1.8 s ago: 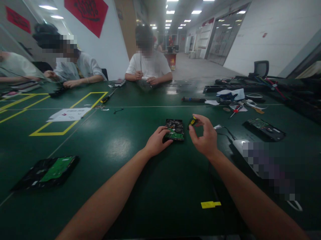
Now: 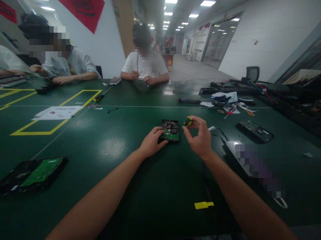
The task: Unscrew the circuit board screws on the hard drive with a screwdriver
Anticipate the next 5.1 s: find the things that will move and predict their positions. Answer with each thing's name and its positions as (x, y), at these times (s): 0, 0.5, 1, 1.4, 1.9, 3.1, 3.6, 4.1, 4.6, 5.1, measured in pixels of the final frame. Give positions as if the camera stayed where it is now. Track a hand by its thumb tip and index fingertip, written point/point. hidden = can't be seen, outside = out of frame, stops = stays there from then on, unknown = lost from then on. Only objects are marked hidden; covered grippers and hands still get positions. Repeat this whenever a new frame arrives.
right hand: (186, 129)/(192, 116) (188, 127)/(191, 116) (189, 127)/(191, 118) (188, 128)/(192, 116) (188, 127)/(193, 117) (183, 119)/(179, 120) (193, 116)/(185, 118) (189, 118)/(185, 119) (192, 117)/(185, 117) (188, 118)/(183, 116)

